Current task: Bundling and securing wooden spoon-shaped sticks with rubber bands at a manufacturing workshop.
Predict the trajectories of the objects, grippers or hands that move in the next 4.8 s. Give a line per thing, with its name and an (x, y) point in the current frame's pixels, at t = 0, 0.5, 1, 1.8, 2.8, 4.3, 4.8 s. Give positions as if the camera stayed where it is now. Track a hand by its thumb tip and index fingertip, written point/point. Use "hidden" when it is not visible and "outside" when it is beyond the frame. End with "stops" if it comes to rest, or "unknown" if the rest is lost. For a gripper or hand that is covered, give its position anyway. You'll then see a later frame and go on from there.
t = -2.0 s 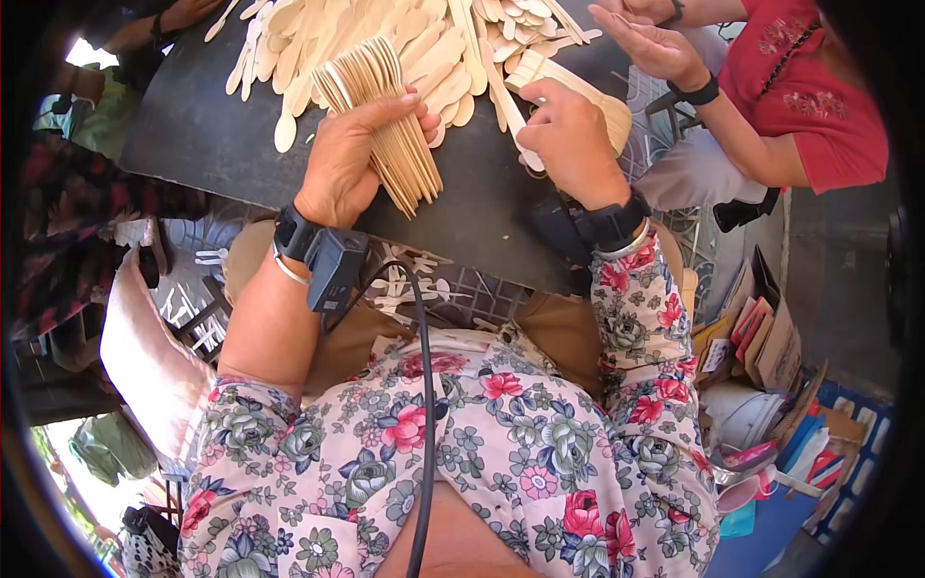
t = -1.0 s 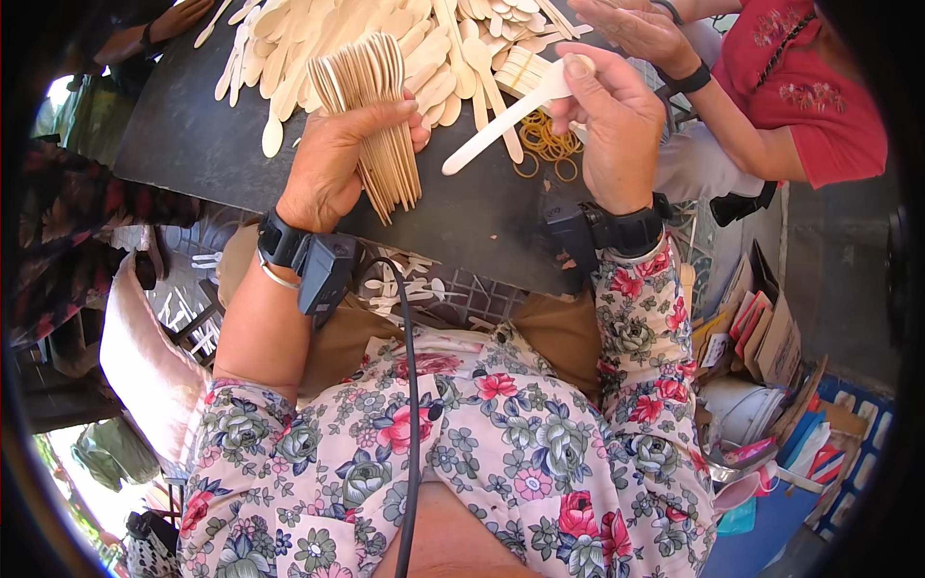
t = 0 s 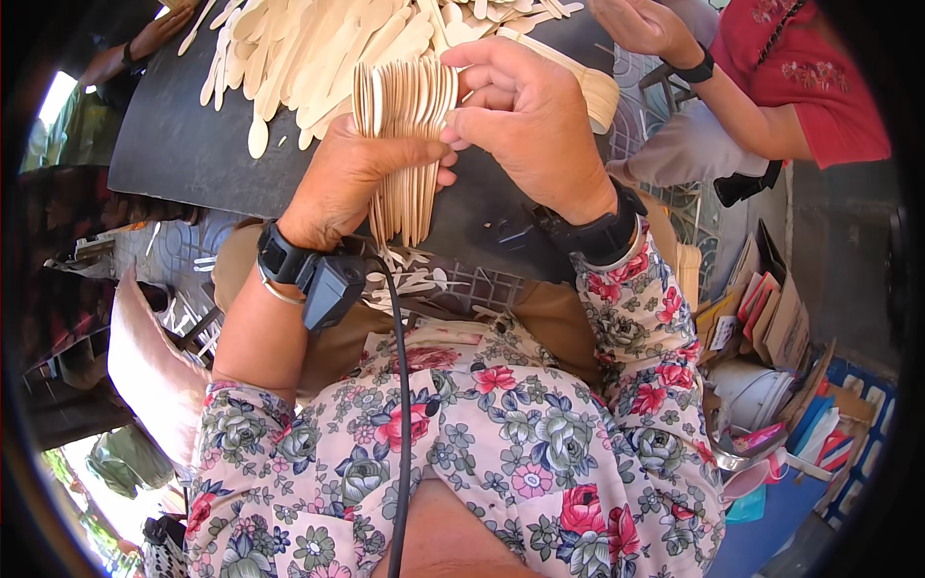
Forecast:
stack of wooden spoons: (406, 142) (375, 134) (372, 131) (375, 122) (361, 123) (402, 139) (419, 137)
wooden spoon: (483, 82) (484, 83) (476, 48) (411, 108) hidden hidden hidden
left hand: (443, 144)/(444, 107) (415, 130)/(415, 116) (398, 112)/(405, 101) (404, 102)/(413, 90) (384, 99)/(393, 90) (436, 138)/(441, 108) (445, 173)/(433, 109)
right hand: (458, 115)/(448, 70) (491, 92)/(503, 69) (508, 97)/(508, 87) (435, 147)/(426, 118) (492, 97)/(500, 102) (423, 148)/(423, 52) (404, 184)/(402, 85)

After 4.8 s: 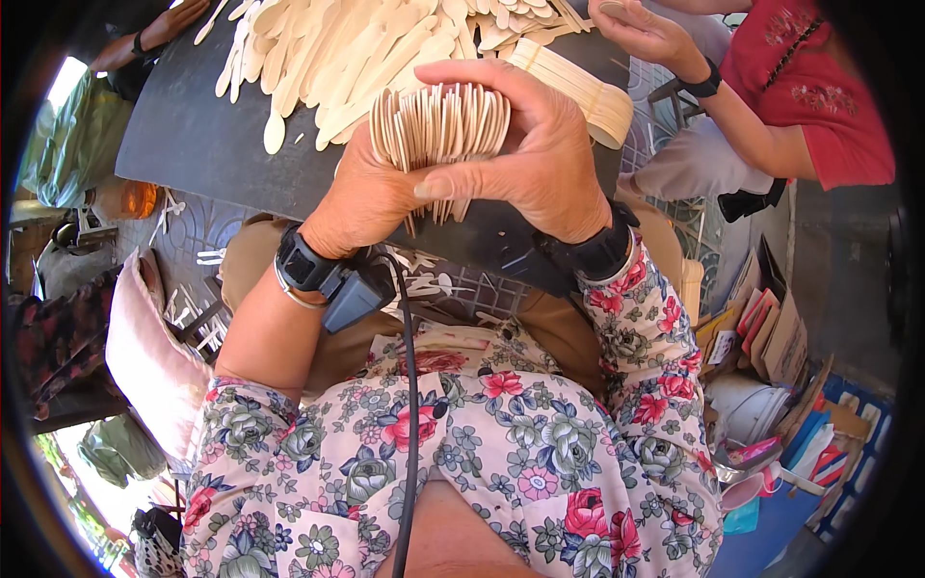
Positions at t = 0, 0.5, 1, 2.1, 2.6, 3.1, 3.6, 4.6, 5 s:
stack of wooden spoons: (439, 140) (456, 143) (458, 140) (371, 136) (303, 126) (341, 115) (395, 98) (375, 110) (371, 110)
left hand: (462, 177)/(452, 114) (479, 187)/(478, 158) (486, 199)/(474, 145) (429, 134)/(421, 120) (329, 95)/(332, 84) (373, 95)/(367, 86) (432, 86)/(426, 78) (412, 92)/(409, 83) (408, 94)/(403, 86)
right hand: (424, 185)/(427, 89) (422, 181)/(420, 98) (417, 180)/(419, 109) (535, 47)/(522, 37) (478, 96)/(476, 83) (434, 143)/(444, 128) (457, 123)/(474, 114) (479, 119)/(497, 106) (494, 117)/(503, 107)

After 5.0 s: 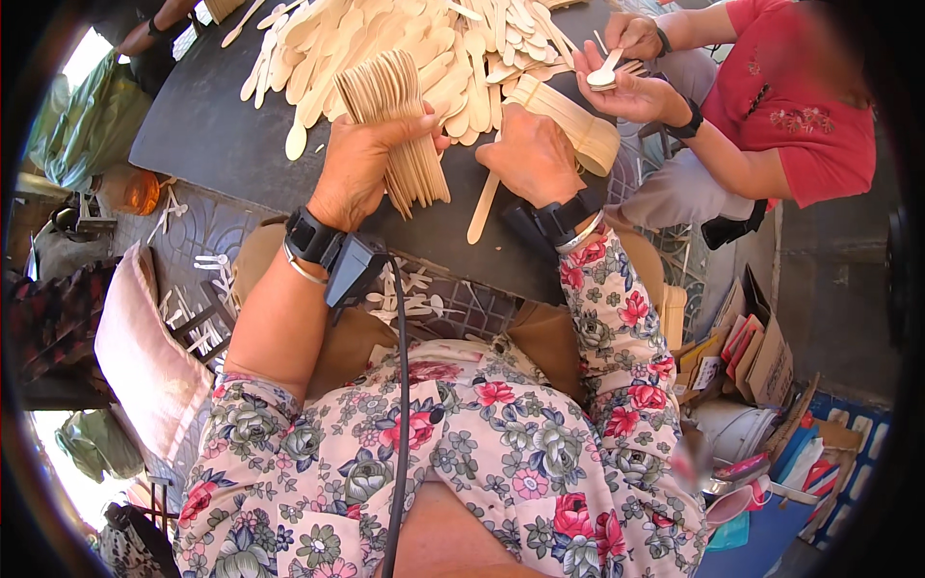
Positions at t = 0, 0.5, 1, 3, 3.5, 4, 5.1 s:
stack of wooden spoons: (396, 130) (396, 131) (400, 130) (376, 136) (375, 131) (379, 137) (433, 178)
wooden spoon: (487, 194) (505, 192) (510, 153) (492, 154) (458, 136) (489, 132) (470, 180)
left hand: (431, 119)/(426, 111) (430, 120)/(427, 112) (436, 125)/(432, 112) (409, 121)/(409, 110) (409, 124)/(410, 110) (410, 123)/(411, 114) (468, 173)/(480, 153)
right hand: (503, 145)/(510, 136) (510, 147)/(519, 138) (512, 156)/(525, 158) (482, 179)/(483, 168) (487, 167)/(489, 161) (520, 131)/(520, 119) (483, 141)/(470, 115)

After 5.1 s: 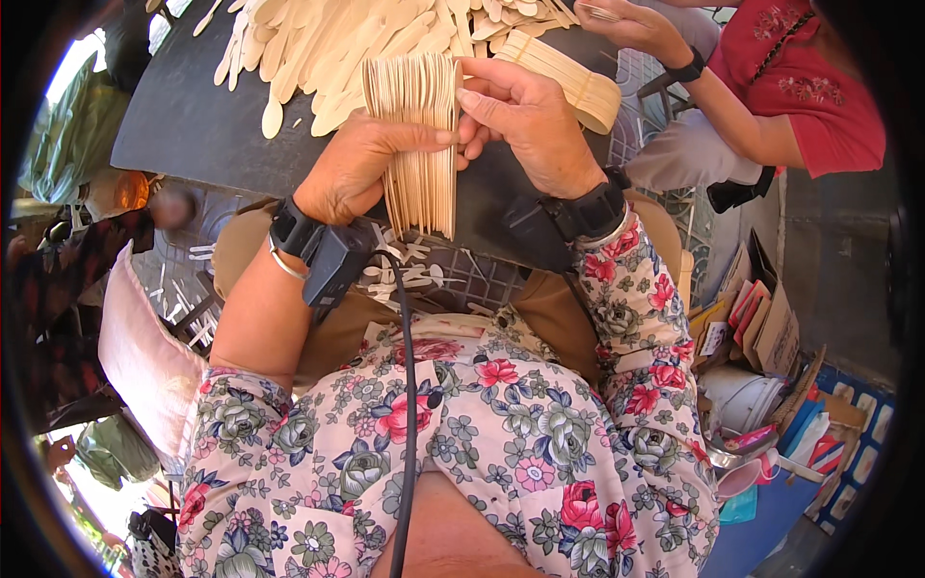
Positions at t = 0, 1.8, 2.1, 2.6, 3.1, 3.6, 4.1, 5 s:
stack of wooden spoons: (416, 142) (351, 110) (343, 99) (391, 100) (417, 110) (428, 146) (436, 154) (337, 122)
wooden spoon: hidden (482, 39) (494, 23) (470, 96) (467, 114) hidden hidden hidden
left hand: (453, 134)/(466, 112) (379, 91)/(384, 79) (382, 87)/(378, 71) (438, 109)/(430, 76) (449, 127)/(451, 91) (470, 154)/(481, 107) (472, 164)/(483, 134) (357, 95)/(365, 85)
right hand: (468, 99)/(453, 73) (498, 71)/(505, 69) (513, 52)/(515, 51) (483, 66)/(487, 76) (465, 101)/(463, 70) (460, 132)/(454, 71) (464, 141)/(454, 74) (468, 80)/(472, 66)

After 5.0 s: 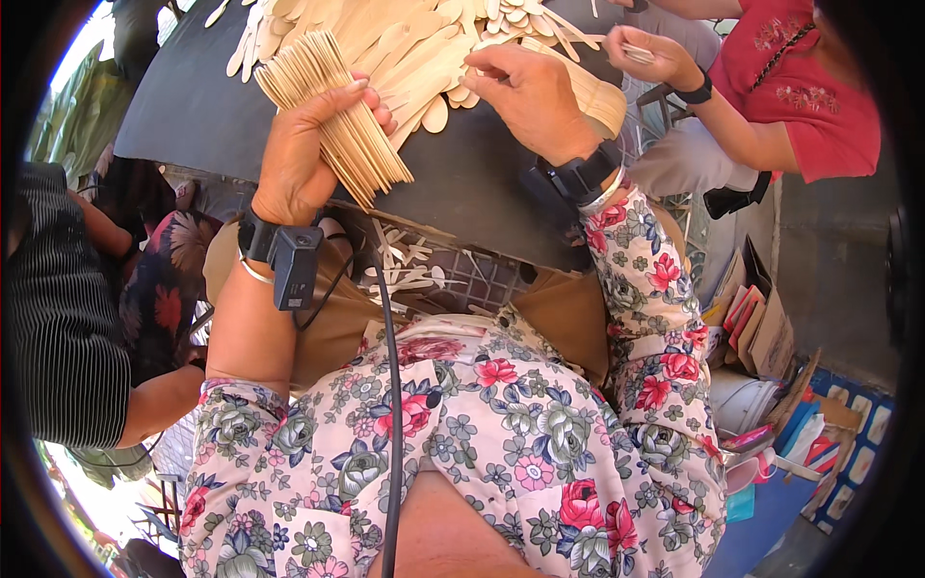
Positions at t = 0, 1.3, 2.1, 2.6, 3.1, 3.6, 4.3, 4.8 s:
stack of wooden spoons: (337, 118) (350, 98) (341, 88) (294, 87) (315, 104) (407, 126) (412, 122) (415, 136)
wooden spoon: hidden hidden hidden (409, 84) (450, 97) (453, 136) hidden hidden
left hand: (359, 91)/(367, 81) (366, 68)/(376, 59) (361, 58)/(368, 50) (312, 58)/(320, 50) (336, 79)/(349, 66) (438, 127)/(446, 100) (452, 118)/(463, 94) (453, 141)/(464, 114)
right hand: (471, 79)/(475, 66) (444, 114)/(426, 89) (434, 132)/(413, 97) (442, 115)/(462, 108) (478, 86)/(476, 80) (468, 91)/(457, 79) (459, 101)/(439, 43) (457, 120)/(430, 64)

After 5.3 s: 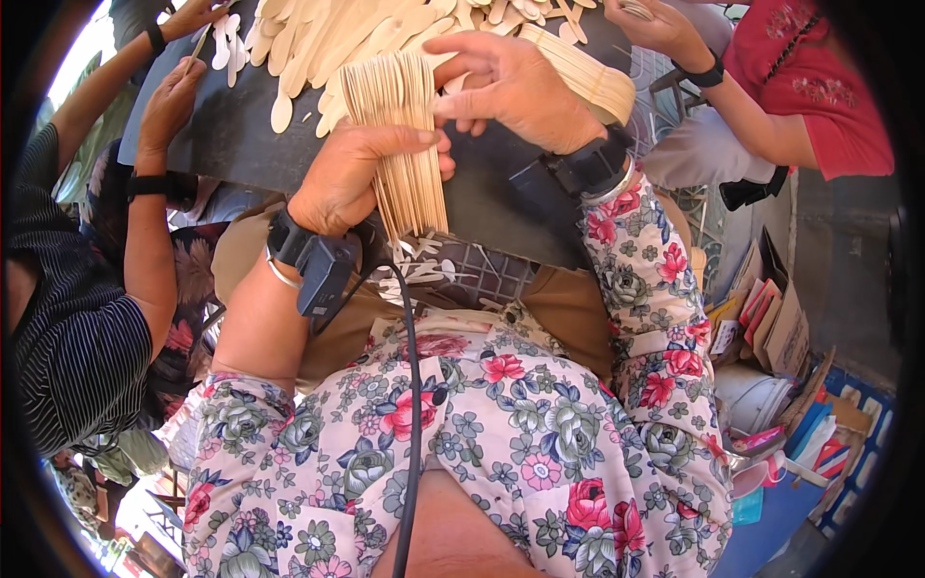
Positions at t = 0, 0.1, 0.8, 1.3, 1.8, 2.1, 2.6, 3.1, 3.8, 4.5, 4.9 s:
stack of wooden spoons: (399, 142) (378, 132) (300, 112) (331, 113) (363, 97) (361, 103) (311, 97) (310, 95) (291, 93) (288, 96) (325, 98)
wooden spoon: hidden hidden (422, 107) (422, 54) (408, 91) hidden hidden hidden hidden hidden hidden
wooden spoon: hidden hidden hidden hidden hidden hidden (427, 89) (435, 109) (443, 35) (443, 61) (443, 77)
left hand: (431, 137)/(442, 118) (410, 124)/(421, 105) (315, 87)/(331, 66) (350, 91)/(359, 76) (379, 71)/(399, 67) (381, 76)/(391, 72) (327, 69)/(334, 64) (328, 70)/(333, 62) (305, 68)/(314, 60) (303, 71)/(314, 62) (349, 81)/(355, 67)
right hand: (443, 115)/(426, 64) (458, 78)/(452, 41) (475, 80)/(479, 78) (464, 90)/(463, 93) (444, 126)/(433, 106) (439, 140)/(427, 115) (480, 85)/(451, 68) (476, 82)/(464, 73) (494, 52)/(489, 43) (486, 109)/(487, 87) (481, 123)/(489, 108)

